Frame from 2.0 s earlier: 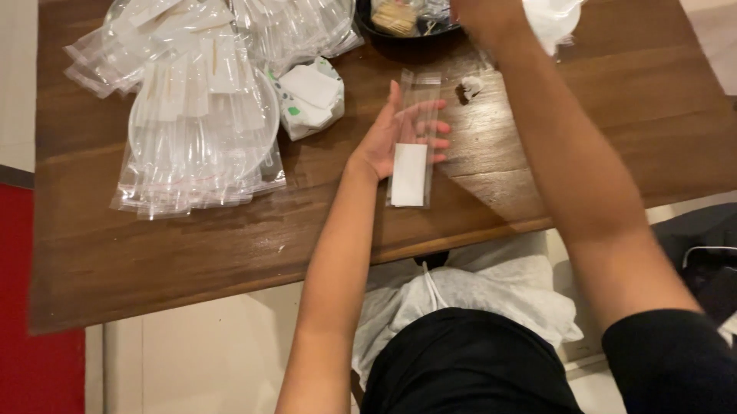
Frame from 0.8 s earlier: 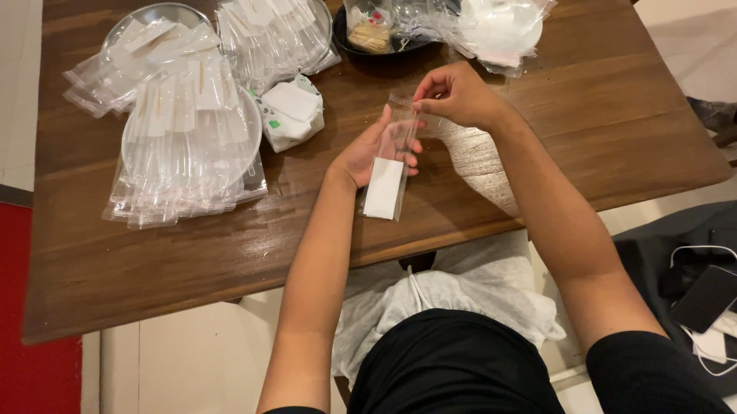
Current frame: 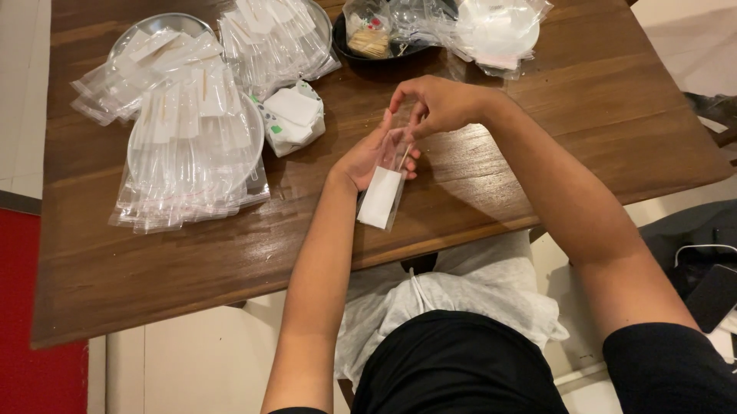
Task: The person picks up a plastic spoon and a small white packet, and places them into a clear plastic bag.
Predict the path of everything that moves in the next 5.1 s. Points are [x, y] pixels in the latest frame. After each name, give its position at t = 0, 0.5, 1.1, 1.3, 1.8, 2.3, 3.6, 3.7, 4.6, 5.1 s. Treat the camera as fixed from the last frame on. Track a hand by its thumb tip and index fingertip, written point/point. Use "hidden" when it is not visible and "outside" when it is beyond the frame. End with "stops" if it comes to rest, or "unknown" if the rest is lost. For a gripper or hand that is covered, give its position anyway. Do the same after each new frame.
clear plastic bag with white napkin: [388, 167] [412, 146] [412, 126] [411, 124] [408, 113] [397, 113] [374, 126] [362, 124] [356, 136] [356, 136]
small crumpled white tissue: [442, 104] [442, 104] [442, 104] [442, 104] [442, 104] [442, 104] [442, 104] [442, 104] [442, 104] [418, 173]
wooden toothpick: [405, 143] [424, 130] [432, 123] [431, 121] hidden hidden hidden hidden hidden hidden
left hand: [389, 109]/[413, 142] [410, 143]/[422, 141] [403, 122]/[408, 125] [403, 119]/[407, 123] [397, 114]/[405, 120] [376, 107]/[391, 99] [420, 138]/[398, 116] [410, 136]/[383, 110] [431, 130]/[442, 122] [403, 113]/[417, 126]
right hand: [411, 139]/[393, 116] [431, 110]/[401, 93] [436, 101]/[405, 71] [440, 100]/[404, 70] [439, 89]/[401, 47] [423, 79]/[382, 26] [467, 35]/[461, 38] [469, 30]/[460, 30] [435, 161]/[433, 155] [418, 176]/[420, 172]

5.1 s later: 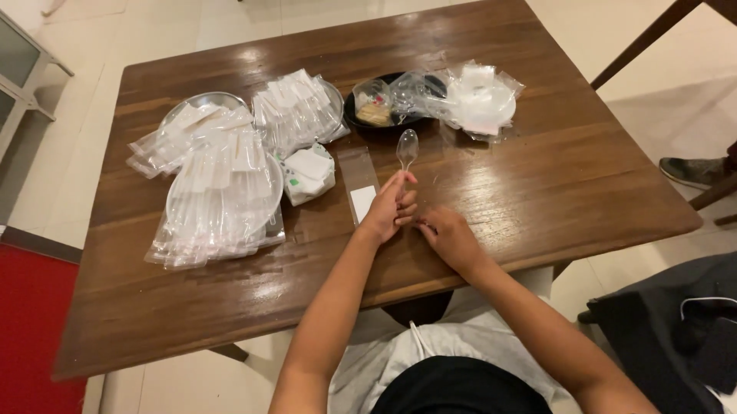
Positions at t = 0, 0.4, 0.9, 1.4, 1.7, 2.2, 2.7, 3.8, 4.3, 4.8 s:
clear plastic spoon: [405, 168] [415, 171] [425, 169] [427, 181] [427, 181] [424, 188] [425, 181] hidden hidden hidden
small crumpled white tissue: [416, 222] [422, 219] [434, 166] [438, 175] [442, 175] [444, 176] [444, 168] [431, 180] [421, 178] [432, 171]
left hand: [402, 172]/[414, 182] [408, 179]/[420, 177] [419, 185]/[428, 179] [423, 194]/[432, 184] [419, 186]/[431, 185] [423, 194]/[425, 191] [426, 198]/[427, 192] [424, 197]/[427, 192] [418, 195]/[421, 180] [418, 196]/[421, 181]
right hand: [417, 226]/[418, 222] [426, 228]/[419, 220] [427, 172]/[429, 168] [429, 177]/[433, 176] [436, 174]/[437, 180] [437, 179]/[438, 178] [439, 170]/[440, 173] [428, 187]/[428, 188] [419, 188]/[418, 185] [428, 175]/[434, 174]

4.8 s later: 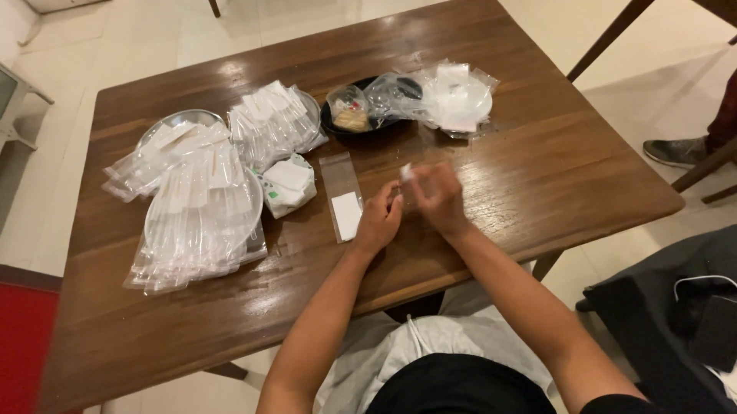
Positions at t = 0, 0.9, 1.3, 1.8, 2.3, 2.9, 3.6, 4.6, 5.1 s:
clear plastic spoon: hidden [409, 193] [402, 181] [404, 188] [402, 192] [394, 183] [386, 180] [396, 184] [401, 186]
small crumpled white tissue: [407, 173] [419, 162] [418, 167] [413, 164] [407, 173] [427, 168] [426, 168] [430, 167] [411, 169]
left hand: [399, 198]/[402, 182] [410, 204]/[409, 200] [402, 193]/[402, 191] [405, 199]/[410, 194] [403, 200]/[410, 196] [391, 189]/[385, 169] [395, 187]/[403, 185] [397, 194]/[385, 180] [396, 196]/[404, 177]
right hand: [408, 176]/[413, 175] [421, 169]/[420, 168] [419, 174]/[421, 166] [412, 170]/[413, 170] [402, 182]/[405, 181] [427, 169]/[430, 166] [428, 170]/[432, 166] [433, 169]/[435, 167] [410, 177]/[408, 176]

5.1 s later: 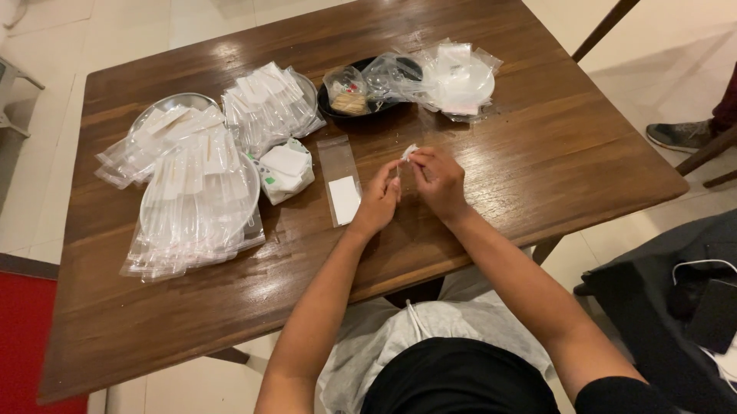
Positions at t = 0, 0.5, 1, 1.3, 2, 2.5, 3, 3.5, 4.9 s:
small crumpled white tissue: [410, 152] [405, 161] [399, 164] [409, 153] [408, 157] [400, 164] [440, 142] [412, 147] [400, 163]
left hand: [395, 180]/[403, 160] [399, 179]/[406, 160] [399, 177]/[408, 163] [396, 182]/[407, 166] [399, 181]/[408, 183] [395, 183]/[404, 182] [391, 175]/[402, 171] [394, 181]/[396, 175] [394, 175]/[406, 186]
right hand: [410, 160]/[407, 159] [401, 170]/[401, 168] [396, 172]/[400, 171] [409, 159]/[409, 156] [408, 164]/[411, 166] [398, 173]/[397, 170] [439, 146]/[439, 141] [413, 153]/[412, 150] [400, 173]/[398, 168]

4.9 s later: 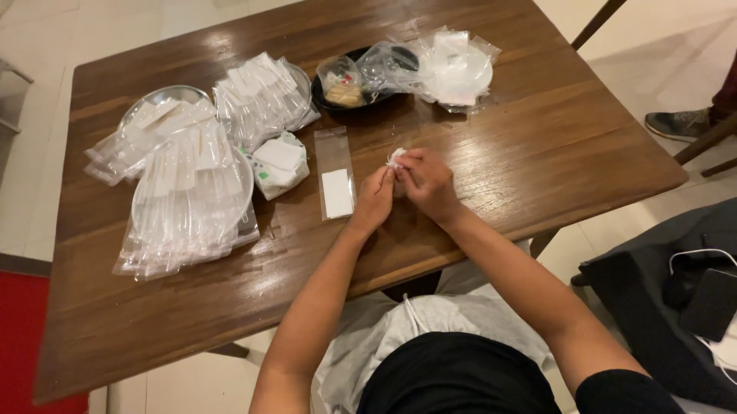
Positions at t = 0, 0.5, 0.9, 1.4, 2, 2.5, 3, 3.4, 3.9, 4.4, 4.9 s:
small crumpled white tissue: [396, 156] [399, 155] [396, 158] [398, 157] [404, 148] [397, 153] [395, 154] [393, 160] [416, 144] [394, 159] [392, 159]
right hand: [396, 167]/[395, 162] [395, 163]/[398, 161] [392, 167]/[392, 164] [394, 163]/[396, 164] [406, 153]/[404, 148] [394, 159]/[399, 159] [393, 154]/[403, 158] [391, 166]/[392, 166] [418, 151]/[419, 147] [392, 167]/[395, 165] [388, 170]/[388, 166]

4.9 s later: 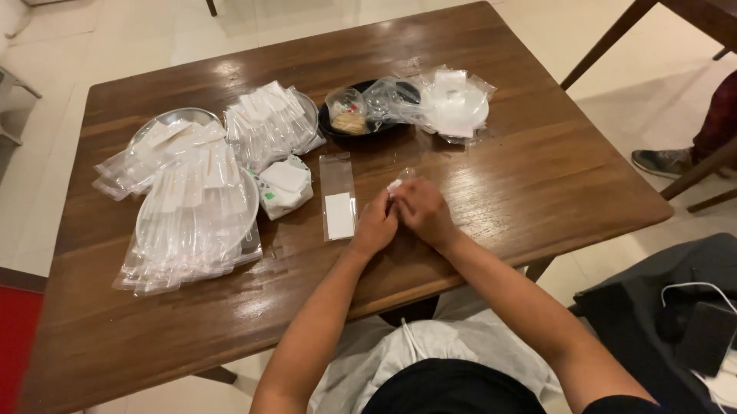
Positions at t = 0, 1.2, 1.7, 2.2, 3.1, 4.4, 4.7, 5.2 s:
clear plastic spoon: hidden [397, 186] [400, 193] [404, 193] [369, 178] [398, 186] [400, 192] [401, 192]
small crumpled white tissue: [395, 185] [424, 172] [418, 175] [412, 178] [397, 203] [396, 185] [403, 177] [404, 177]
left hand: [398, 206]/[401, 198] [393, 195]/[394, 192] [397, 204]/[399, 197] [399, 203]/[404, 197] [378, 180]/[394, 189] [395, 201]/[402, 190] stops
right hand: [390, 196]/[390, 192] [426, 174]/[426, 171] [420, 179]/[418, 175] [413, 183]/[414, 179] [397, 200]/[396, 194] [398, 187]/[399, 185] [406, 182]/[409, 176] [407, 182]/[409, 176]

